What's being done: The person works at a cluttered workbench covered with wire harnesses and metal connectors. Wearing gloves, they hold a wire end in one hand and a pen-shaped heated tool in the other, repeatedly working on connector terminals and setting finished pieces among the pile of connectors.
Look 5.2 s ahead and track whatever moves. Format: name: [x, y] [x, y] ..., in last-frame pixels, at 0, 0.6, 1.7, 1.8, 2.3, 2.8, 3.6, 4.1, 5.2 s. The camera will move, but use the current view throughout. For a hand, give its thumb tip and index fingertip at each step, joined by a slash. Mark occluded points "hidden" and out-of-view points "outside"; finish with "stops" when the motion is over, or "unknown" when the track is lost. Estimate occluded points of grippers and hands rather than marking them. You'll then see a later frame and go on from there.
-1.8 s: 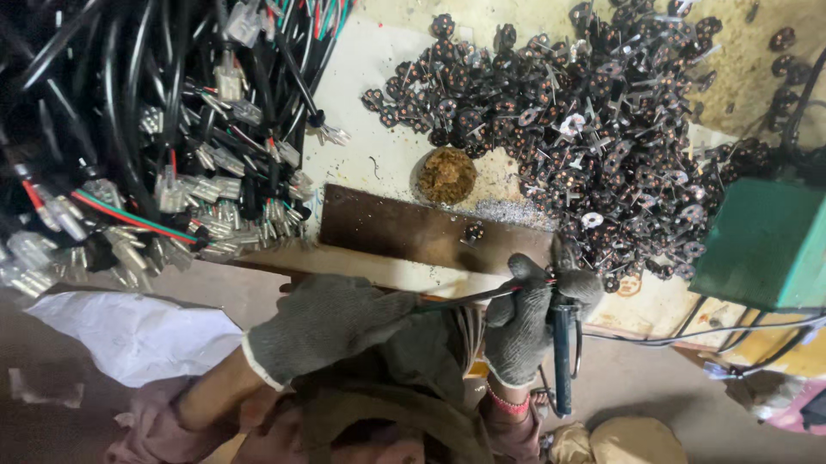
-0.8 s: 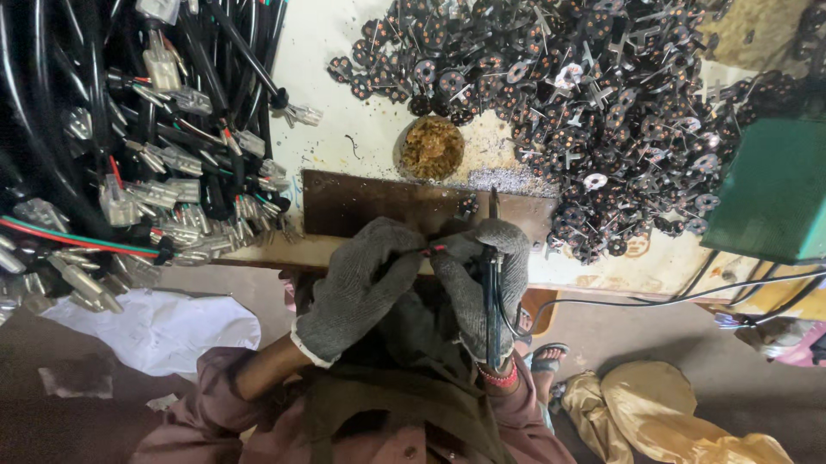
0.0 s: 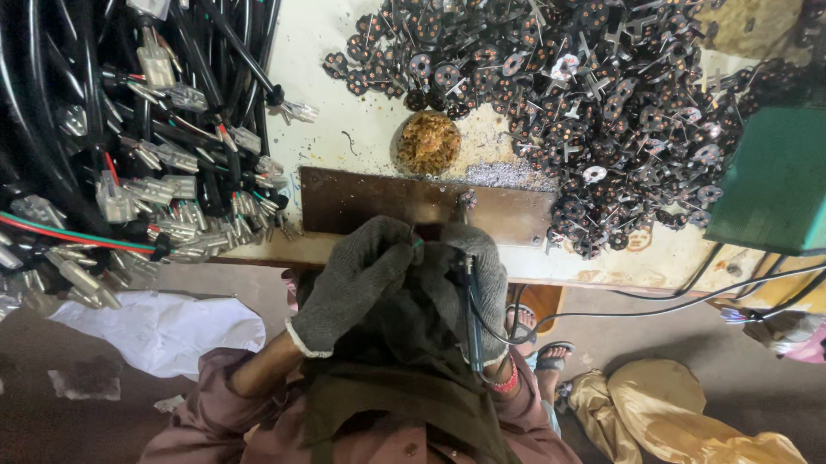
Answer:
blue-handled soldering iron: [471, 290] [507, 278] [488, 257] [471, 258] [485, 297] [478, 298] stops
black wire harness: [403, 247] [417, 260] [380, 219] [385, 225] [308, 259] [309, 256] stops
round black contact disc: [466, 200] [466, 200] [442, 213] [430, 211] stops
left hand: [409, 251]/[412, 245] [426, 267]/[428, 260] [396, 218]/[392, 206] [408, 227]/[406, 211] [422, 233]/[414, 224] [426, 240]/[421, 221] [428, 228]/[421, 218] stops
right hand: [425, 269]/[450, 237] [451, 263]/[483, 239] [446, 227]/[472, 216] [434, 228]/[458, 213] [464, 279]/[471, 264] [458, 281]/[466, 265] [460, 274]/[473, 255] [453, 285]/[463, 267] [449, 278]/[459, 261]

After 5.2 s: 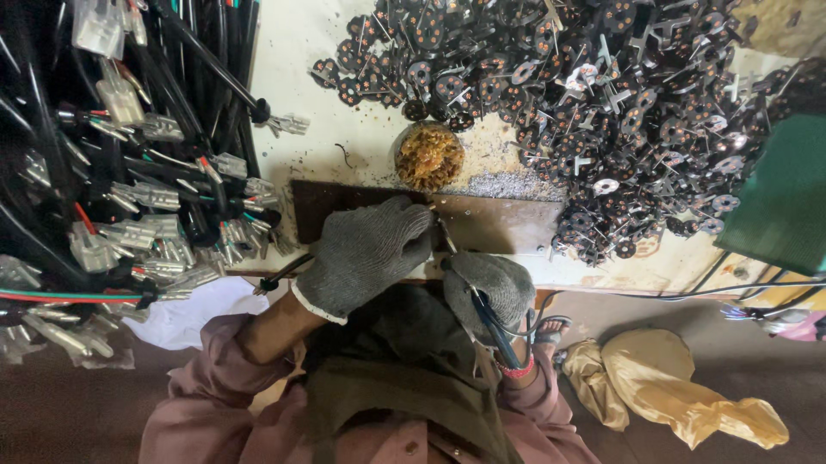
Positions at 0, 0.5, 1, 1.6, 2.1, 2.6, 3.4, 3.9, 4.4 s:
blue-handled soldering iron: [478, 296] [481, 294] [518, 294] [501, 284] [459, 261] [457, 305] [481, 301] [487, 287] [494, 288]
black wire harness: [305, 259] [304, 259] [297, 259] [307, 261] [308, 261] [314, 276] [321, 285] [416, 248] [409, 250]
left hand: [427, 235]/[419, 225] [428, 236]/[420, 224] [418, 240]/[413, 230] [426, 247]/[417, 240] [437, 256]/[417, 241] [431, 233]/[419, 227] [435, 237]/[420, 235] [408, 269]/[429, 244] [428, 255]/[424, 246]
right hand: [449, 279]/[460, 263] [466, 270]/[475, 257] [499, 282]/[515, 257] [484, 245]/[488, 237] [443, 232]/[446, 215] [423, 276]/[434, 265] [439, 274]/[457, 258] [501, 266]/[482, 245] [450, 257]/[470, 245]

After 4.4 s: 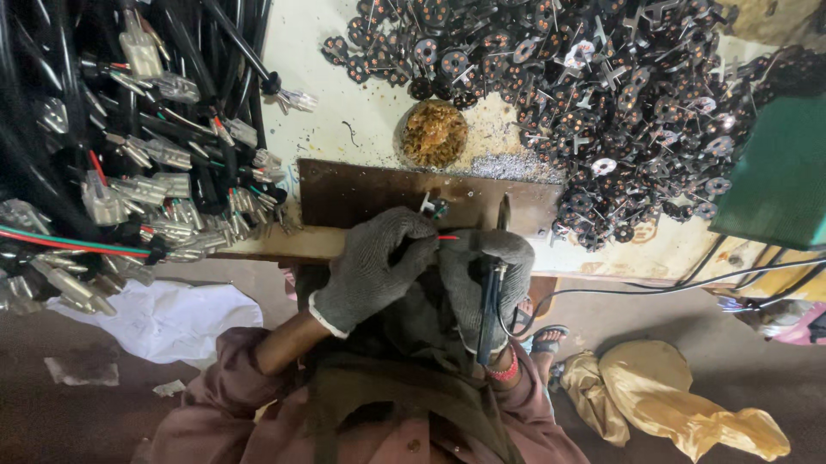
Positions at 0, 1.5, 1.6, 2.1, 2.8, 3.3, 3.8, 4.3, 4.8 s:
blue-handled soldering iron: [494, 281] [514, 271] [513, 271] [482, 262] [485, 257] [499, 285] [475, 260] [483, 252] [487, 250]
black wire harness: [410, 241] [374, 173] [355, 202] [308, 263] [318, 251] [315, 251] [316, 258] [312, 231] [314, 233]
round black contact disc: [436, 208] [377, 100] [363, 130] [437, 220] [447, 209] [442, 218] [441, 211] stops
left hand: [431, 242]/[426, 233] [402, 151]/[393, 137] [389, 179]/[379, 168] [423, 250]/[428, 234] [435, 220]/[433, 210] [433, 229]/[428, 212] [433, 227]/[432, 217] stops
right hand: [450, 251]/[471, 238] [477, 240]/[506, 233] [474, 237]/[492, 230] [460, 235]/[465, 215] [443, 222]/[466, 208] [470, 251]/[475, 232] [446, 235]/[456, 206] [442, 235]/[460, 206] [447, 237]/[471, 212]

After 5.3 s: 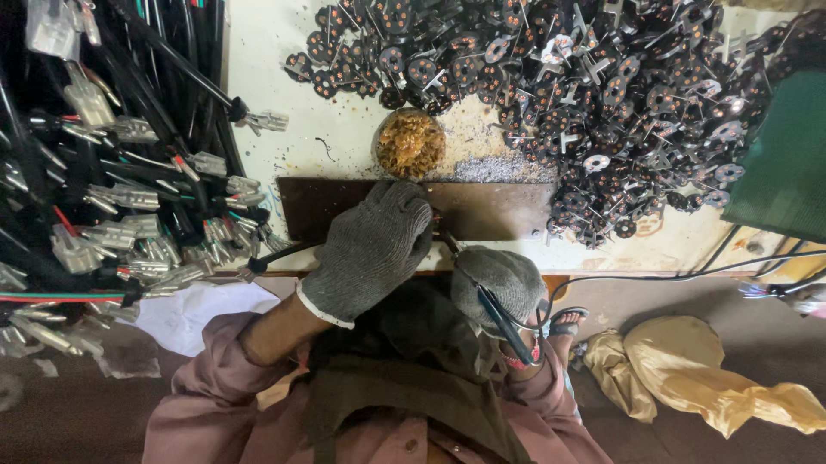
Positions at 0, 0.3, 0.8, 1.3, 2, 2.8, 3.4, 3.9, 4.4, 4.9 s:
blue-handled soldering iron: [484, 294] [481, 301] [486, 292] [484, 290] [482, 296] [479, 297] [493, 263] [530, 270] [522, 270] [546, 257]
black wire harness: [307, 245] [312, 252] [310, 248] [310, 247] [309, 248] [309, 250] [282, 254] stops
round black contact disc: [435, 219] [436, 222] [434, 218] [435, 217] [436, 226] [432, 223] [399, 221] [401, 214] stops
round black contact disc: hidden hidden hidden hidden hidden hidden hidden hidden [495, 191] [502, 207]
left hand: [428, 228]/[418, 217] [429, 235]/[423, 224] [427, 241]/[419, 227] [429, 237]/[422, 224] [431, 242]/[419, 229] [429, 241]/[418, 232] [393, 225]/[383, 225] [397, 226]/[388, 223] [395, 222]/[392, 218] [397, 219]/[388, 215]
right hand: [483, 277]/[478, 260] [481, 278]/[473, 272] [481, 279]/[472, 270] [467, 279]/[472, 264] [479, 261]/[471, 285] [468, 266]/[470, 267] [493, 237]/[473, 243] [491, 211]/[509, 202] [489, 219]/[510, 192] [556, 222]/[540, 185]

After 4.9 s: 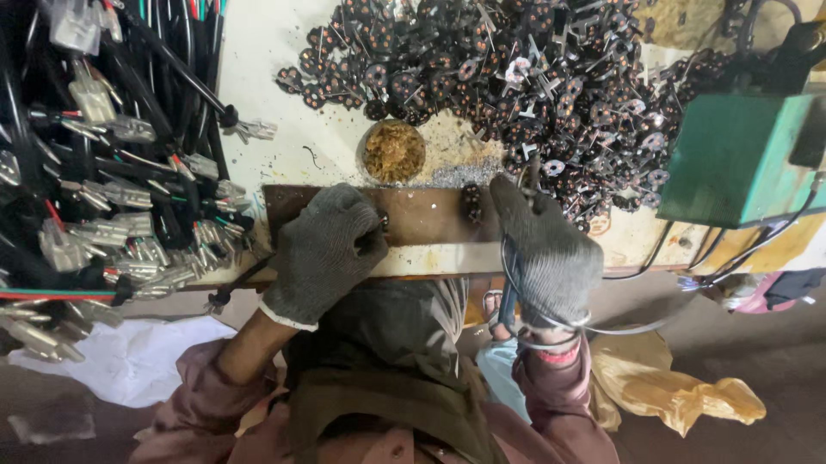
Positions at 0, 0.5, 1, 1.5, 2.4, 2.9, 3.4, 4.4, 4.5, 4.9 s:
blue-handled soldering iron: [514, 258] [518, 269] [490, 275] [478, 277] [554, 275] [472, 267] [461, 256] [490, 280] [486, 273] [441, 259]
black wire harness: [266, 262] [265, 262] [281, 282] [314, 258] [265, 284] [367, 246] [365, 242] [376, 248] [385, 244] [384, 250]
round black contact disc: [382, 222] [383, 220] hidden hidden hidden [393, 230] [386, 214] [405, 223] [410, 222] [407, 231]
round black contact disc: [472, 213] [472, 213] [472, 213] [472, 213] [472, 213] [440, 223] [438, 216] [433, 202] stops
left hand: [376, 227]/[368, 223] [376, 231]/[366, 230] [392, 267]/[404, 234] [432, 274]/[453, 246] [372, 287]/[381, 252] [390, 231]/[393, 208] [372, 242]/[380, 210] [388, 248]/[388, 228] [398, 245]/[395, 233] [377, 267]/[371, 241]
right hand: [520, 226]/[505, 193] [484, 232]/[502, 212] [473, 237]/[489, 193] [474, 254]/[444, 207] [541, 227]/[540, 208] [451, 239]/[451, 226] [439, 229]/[445, 206] [474, 252]/[468, 247] [464, 254]/[464, 246] [414, 237]/[425, 226]

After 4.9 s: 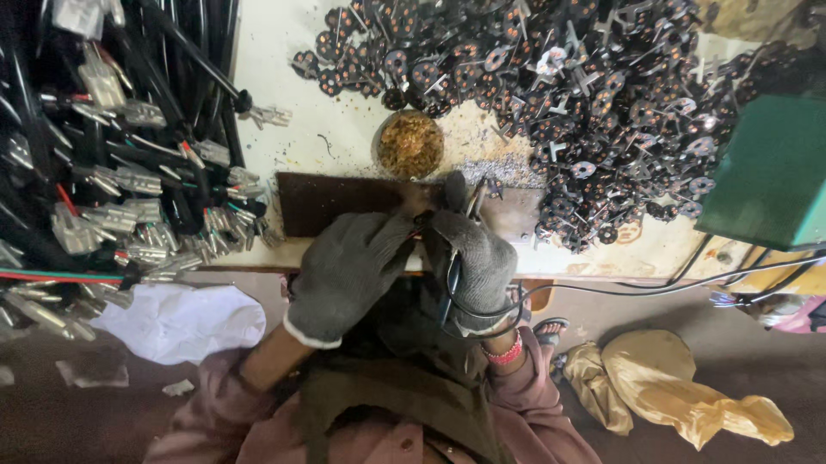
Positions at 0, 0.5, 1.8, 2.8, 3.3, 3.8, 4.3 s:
blue-handled soldering iron: [458, 255] [510, 268] [503, 293] [500, 288] [495, 281] [491, 263] [467, 258]
black wire harness: hidden hidden [402, 252] [396, 257] [401, 259] [352, 201] [359, 223]
round black contact disc: [452, 198] [452, 198] [452, 198] [452, 198] [452, 198] [452, 198] [425, 209]
left hand: [392, 259]/[387, 233] [522, 211]/[522, 178] [415, 261]/[415, 254] [405, 263]/[401, 250] [416, 268]/[415, 252] [385, 197]/[371, 185] [381, 217]/[375, 208]
right hand: [432, 230]/[444, 220] [487, 231]/[508, 205] [471, 264]/[487, 256] [437, 252]/[475, 233] [441, 261]/[480, 231] [443, 223]/[481, 219] [422, 224]/[453, 217]

